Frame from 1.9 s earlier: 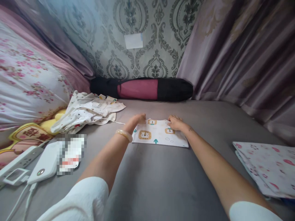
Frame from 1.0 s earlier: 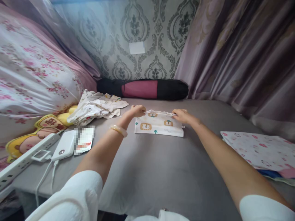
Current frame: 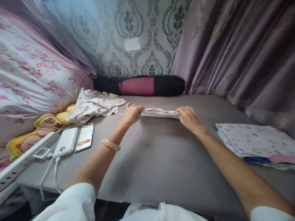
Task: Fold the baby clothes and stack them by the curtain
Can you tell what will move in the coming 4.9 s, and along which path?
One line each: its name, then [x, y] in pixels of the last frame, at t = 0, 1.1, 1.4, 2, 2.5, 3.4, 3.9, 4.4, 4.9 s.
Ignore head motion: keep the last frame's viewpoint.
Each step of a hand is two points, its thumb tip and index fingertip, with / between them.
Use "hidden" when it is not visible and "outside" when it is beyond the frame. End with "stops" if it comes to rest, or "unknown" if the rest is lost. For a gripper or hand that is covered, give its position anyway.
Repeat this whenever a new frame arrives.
white lion-print baby garment: [159, 113] [159, 125] stops
left hand: [140, 111]/[144, 111] [149, 125]/[148, 125] [157, 121]/[157, 115] [158, 123]/[158, 119] [160, 123]/[159, 118] [154, 122]/[151, 117] [151, 120]/[146, 117] unknown
right hand: [180, 114]/[175, 113] [172, 128]/[168, 127] [160, 123]/[158, 117] [160, 124]/[159, 118] [162, 123]/[161, 118] [165, 123]/[165, 118] unknown

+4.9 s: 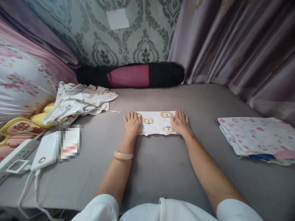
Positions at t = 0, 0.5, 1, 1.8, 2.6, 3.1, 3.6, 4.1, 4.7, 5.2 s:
left hand: [140, 116]/[136, 112] [141, 115]/[137, 110] [143, 116]/[139, 112] [139, 110]/[144, 113] [120, 109]/[127, 111] [118, 111]/[125, 111] [116, 110]/[123, 111] [114, 111]/[122, 111] [140, 112]/[142, 111] [141, 117]/[145, 113]
right hand: [173, 116]/[177, 111] [171, 116]/[174, 110] [169, 117]/[172, 111] [157, 117]/[160, 111] [145, 118]/[149, 111] [143, 119]/[146, 112] [137, 120]/[140, 113] [131, 120]/[133, 113] [143, 120]/[145, 112] [147, 118]/[148, 112]

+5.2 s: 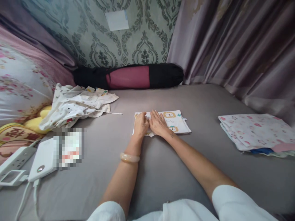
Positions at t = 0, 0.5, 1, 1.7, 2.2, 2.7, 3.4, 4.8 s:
white lion-print baby garment: [161, 123] [161, 123] [161, 123] [161, 123] [161, 124] [160, 125] [189, 122] [271, 130]
left hand: [145, 118]/[147, 114] [152, 121]/[151, 117] [154, 121]/[152, 116] [136, 117]/[135, 117] [138, 121]/[135, 125] [141, 121]/[135, 123] [165, 113]/[158, 116] unknown
right hand: [151, 119]/[151, 112] [155, 120]/[157, 113] [165, 119]/[165, 113] [186, 115]/[183, 116] [180, 118]/[179, 119] [181, 121]/[180, 122] [209, 117]/[208, 117] outside

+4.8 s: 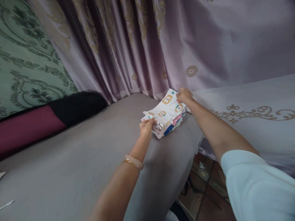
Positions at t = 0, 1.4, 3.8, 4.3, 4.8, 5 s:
white lion-print baby garment: [166, 112] [161, 116] hidden hidden hidden hidden
right hand: [178, 96]/[177, 99] [172, 105]/[173, 106] unknown

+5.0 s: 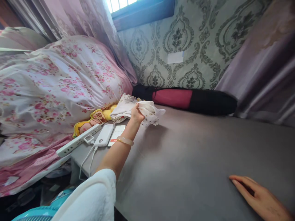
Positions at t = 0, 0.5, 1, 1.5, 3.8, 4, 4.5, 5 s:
white cow-print baby cardigan with ties: [149, 114] [184, 130] [190, 145] [190, 147] [206, 124] [199, 127] [202, 127] [206, 153]
left hand: [139, 103]/[144, 100] [178, 107]/[186, 111] unknown
right hand: [231, 180]/[228, 180] [215, 141]/[210, 138] [202, 132]/[198, 131] [198, 128]/[196, 127] [266, 116]/[254, 119] [259, 116]/[250, 119] [266, 111]/[253, 112] outside

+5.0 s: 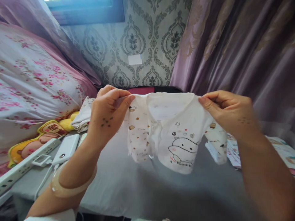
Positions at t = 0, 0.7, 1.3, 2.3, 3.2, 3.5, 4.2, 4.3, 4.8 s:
white cow-print baby cardigan with ties: [164, 130] [159, 144] [158, 137] [159, 135] stops
left hand: [134, 98]/[133, 98] [145, 121]/[145, 123] [146, 118]/[145, 119] [141, 119]/[137, 122] [128, 124]/[128, 123] [123, 123]/[121, 121] [138, 148]/[138, 142] [137, 146]/[138, 141] [133, 145]/[136, 142]
right hand: [198, 99]/[197, 102] [173, 123]/[173, 124] [169, 119]/[169, 120] [175, 120]/[176, 124] [196, 130]/[194, 129] [197, 129]/[194, 126] [181, 149]/[179, 141] stops

